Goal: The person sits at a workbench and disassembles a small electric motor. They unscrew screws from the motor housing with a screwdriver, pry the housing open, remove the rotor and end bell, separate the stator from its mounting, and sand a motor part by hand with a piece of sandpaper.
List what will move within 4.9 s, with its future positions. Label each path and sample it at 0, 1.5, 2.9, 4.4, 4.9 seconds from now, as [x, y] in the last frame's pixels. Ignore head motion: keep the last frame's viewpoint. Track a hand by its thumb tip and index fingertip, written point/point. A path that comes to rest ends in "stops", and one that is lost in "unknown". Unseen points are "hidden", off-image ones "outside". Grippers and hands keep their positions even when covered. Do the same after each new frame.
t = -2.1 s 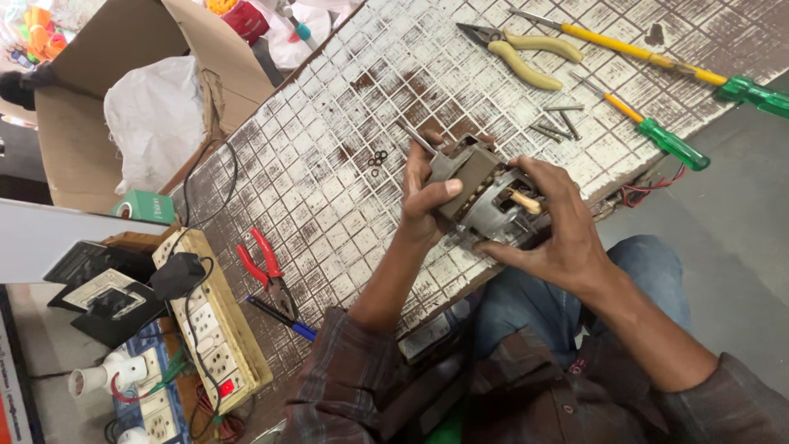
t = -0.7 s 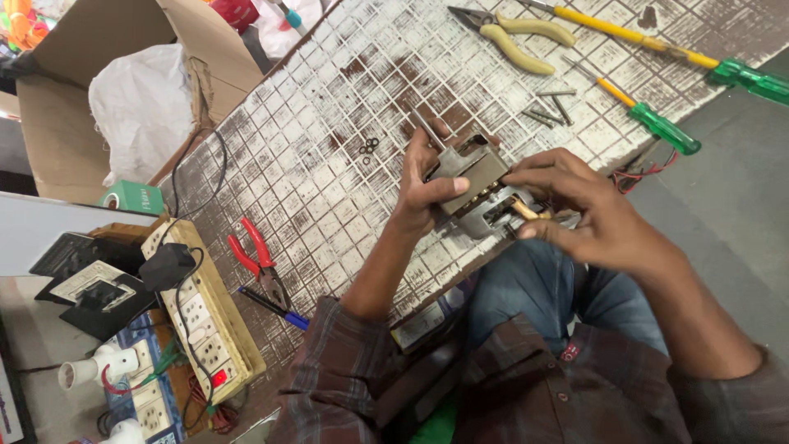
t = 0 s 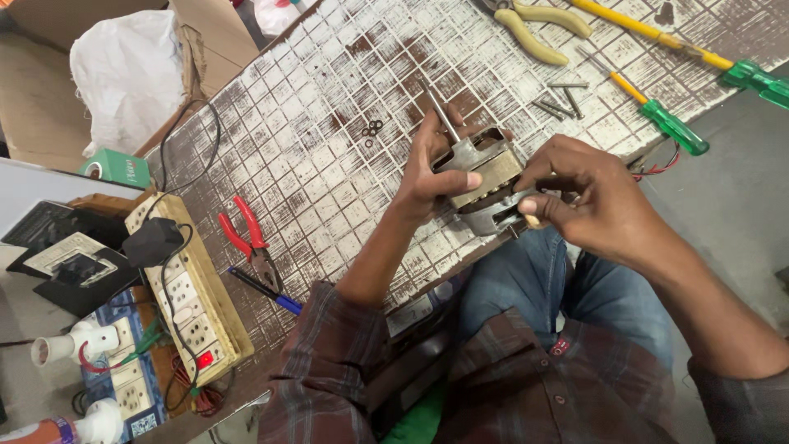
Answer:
motor stator with copper windings: [486, 183] [493, 172] [493, 156] [484, 183] [494, 194]
round silver rear end bell: [499, 216] [494, 216] [517, 198] [639, 133] [523, 63]
grey front end bell with cross ribs: [471, 153] [480, 145] [465, 135] [474, 150] [483, 162]
rotor with steel shaft: [441, 113] [443, 115] [423, 118] [449, 114] [461, 120]
left hand: [470, 182]/[461, 117] [480, 166]/[466, 114] [475, 152]/[451, 121] [469, 172]/[468, 121] [478, 190]/[479, 119]
right hand: [522, 206]/[521, 193] [510, 247]/[505, 189] [489, 227]/[554, 147] [598, 178]/[665, 92] [520, 107]/[556, 17]

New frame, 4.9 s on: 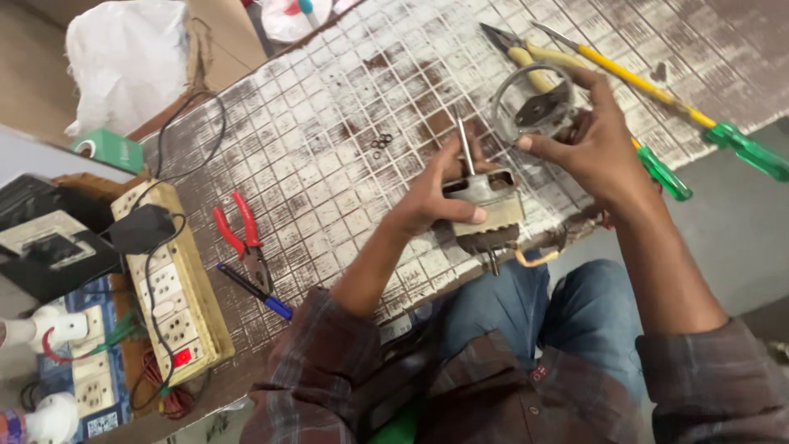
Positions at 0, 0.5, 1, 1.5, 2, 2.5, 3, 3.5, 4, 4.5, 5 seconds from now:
motor stator with copper windings: [489, 220] [491, 210] [503, 189] [535, 208] [527, 208] [520, 207] [515, 208] [520, 214] [502, 193] [505, 184] [505, 184]
round silver rear end bell: [535, 106] [484, 113] stops
grey front end bell with cross ribs: [482, 189] [483, 180] [475, 164] [493, 206] [486, 201] [470, 181] [439, 161] [388, 137] [389, 133] [415, 141] [429, 160]
rotor with steel shaft: [466, 148] [465, 139] [434, 137] [438, 173] [436, 166] [422, 155] [466, 190] [424, 166] [424, 160] [448, 187] [453, 204]
left hand: [476, 214]/[482, 149] [482, 206]/[483, 130] [489, 188]/[462, 144] [489, 270]/[507, 138] [484, 248]/[506, 165] [469, 228]/[471, 129] [443, 204]/[439, 112] [379, 161]/[394, 110] [366, 142]/[413, 105] [400, 178]/[429, 110] [410, 200]/[440, 106]
right hand: [521, 143]/[559, 68] [522, 142]/[557, 84] [457, 227]/[528, 146] [504, 244]/[534, 174] [495, 244]/[528, 176] [494, 238]/[530, 173] [492, 241]/[527, 175] [502, 245]/[531, 178] [474, 223]/[515, 154] [427, 239]/[468, 154] [422, 207]/[447, 178]

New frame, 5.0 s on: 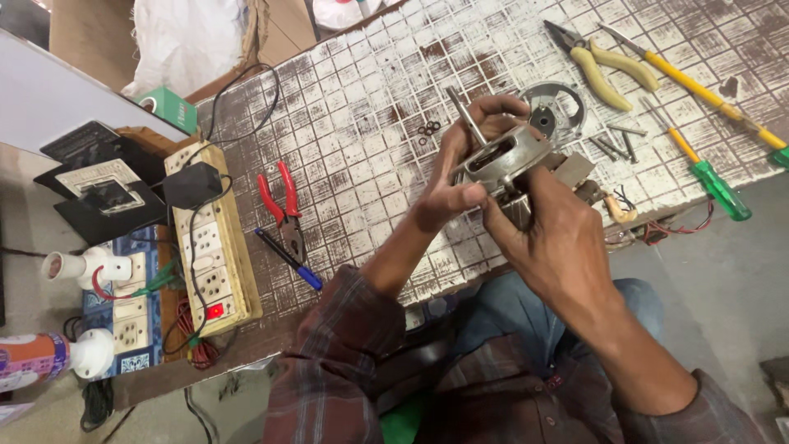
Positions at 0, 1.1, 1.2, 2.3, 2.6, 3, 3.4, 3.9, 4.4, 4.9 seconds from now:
motor stator with copper windings: [572, 179] [572, 179] [572, 179] [572, 179] [572, 179] [572, 179] [572, 179] [572, 179] [523, 175] [479, 138]
grey front end bell with cross ribs: [508, 158] [565, 212] [546, 193] [397, 198] stops
rotor with steel shaft: [520, 203] [570, 268] [600, 309] [621, 337] [628, 359] [624, 359] [598, 321] [509, 297] [478, 270] [515, 197]
left hand: [484, 193]/[520, 106] [549, 246]/[546, 129] [524, 243]/[537, 109] [588, 319]/[582, 291] [618, 337]/[621, 327] [615, 324]/[628, 317] [615, 332]/[608, 291] [482, 280]/[520, 250] [457, 253]/[485, 237] [505, 218]/[529, 179]
right hand: [487, 203]/[514, 178] [542, 271]/[571, 255] [570, 327]/[567, 307] [584, 351]/[724, 293] [587, 370]/[743, 310] [599, 389]/[699, 281] [578, 333]/[697, 259] [629, 224]/[658, 199] [540, 200]/[559, 190] [551, 174]/[563, 160]

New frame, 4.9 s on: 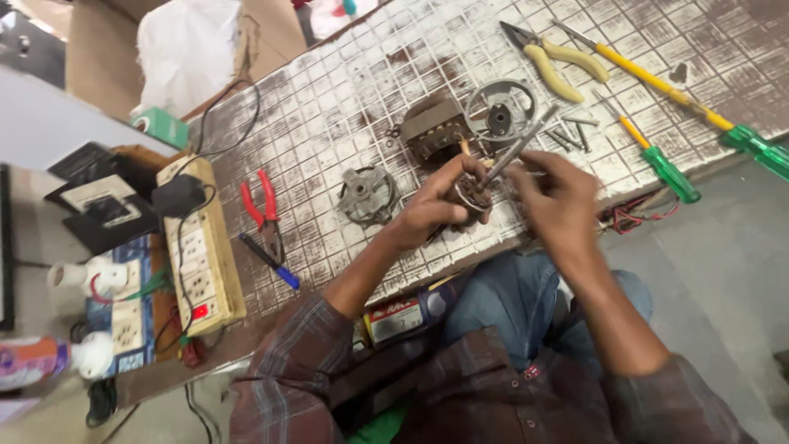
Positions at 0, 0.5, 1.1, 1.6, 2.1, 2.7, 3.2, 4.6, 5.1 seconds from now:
rotor with steel shaft: [471, 195] [478, 224] [480, 226] [485, 235] [486, 238] [485, 246] [484, 247] [486, 224] [486, 224]
small green and yellow screwdriver: [648, 150] [661, 159] [699, 282] [610, 286] [623, 295] [616, 292] [617, 290] [594, 81] [594, 81]
left hand: [461, 215]/[486, 178] [483, 255]/[493, 200] [491, 257]/[496, 204] [480, 262]/[502, 220] [482, 268]/[504, 227] [482, 290]/[511, 239] [475, 283]/[513, 242] [494, 248]/[482, 179] [471, 223]/[458, 196]
right hand: [513, 172]/[523, 158] [661, 184]/[683, 173] [745, 298]/[707, 287] [570, 271]/[575, 253] [577, 284]/[580, 276] [550, 274]/[564, 275] [552, 272]/[573, 276] [636, 145]/[654, 145] [625, 145]/[649, 153]

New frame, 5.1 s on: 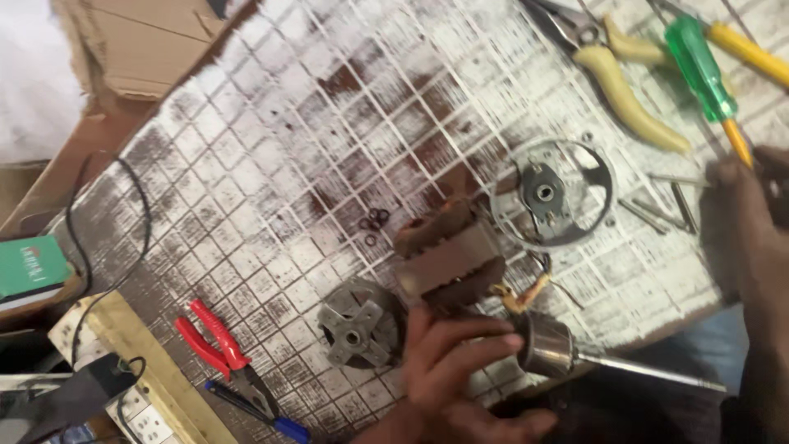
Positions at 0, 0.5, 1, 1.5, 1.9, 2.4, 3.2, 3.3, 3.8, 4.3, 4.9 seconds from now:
red sandpaper sheet: hidden hidden hidden hidden hidden hidden hidden hidden outside outside [743, 360]
left hand: [550, 413]/[509, 341] outside/[418, 379] outside/[546, 405] [742, 358]/[742, 332] [747, 185]/[752, 145] [761, 34]/[718, 17] [718, 86]/[707, 68] [782, 111]/[787, 89] outside [753, 338]/[731, 302] [746, 344]/[696, 286]
right hand: [727, 167]/[753, 161] [727, 217]/[733, 199] outside outside outside outside outside outside outside outside outside/[784, 346]

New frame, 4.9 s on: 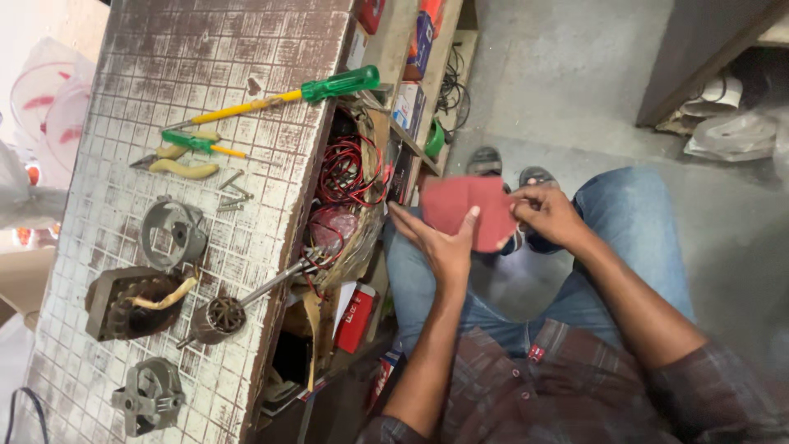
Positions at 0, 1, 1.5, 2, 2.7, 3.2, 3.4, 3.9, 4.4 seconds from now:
rotor with steel shaft: [219, 319] [219, 319] [219, 319] [219, 319] [219, 319] [252, 257] [243, 262] [238, 265] [239, 272]
red sandpaper sheet: [467, 211] [474, 213] [570, 59] hidden hidden hidden hidden hidden hidden
small torn piece of sandpaper: hidden hidden hidden hidden [528, 163] [298, 210] [273, 236] [282, 224] [310, 240]
left hand: [478, 200]/[382, 193] [445, 169]/[461, 172] [469, 142]/[461, 147] [468, 169]/[467, 173] [374, 283]/[360, 272] [286, 271]/[242, 228] [278, 275]/[232, 234] [277, 273]/[230, 238] [261, 270]/[225, 245]
right hand: [483, 189]/[474, 182] [563, 111]/[557, 107] [577, 41]/[577, 46] [446, 34]/[445, 42] [514, 138]/[514, 150] [309, 206]/[289, 204] [289, 234]/[259, 232] [298, 221]/[269, 221] [296, 241]/[309, 247]

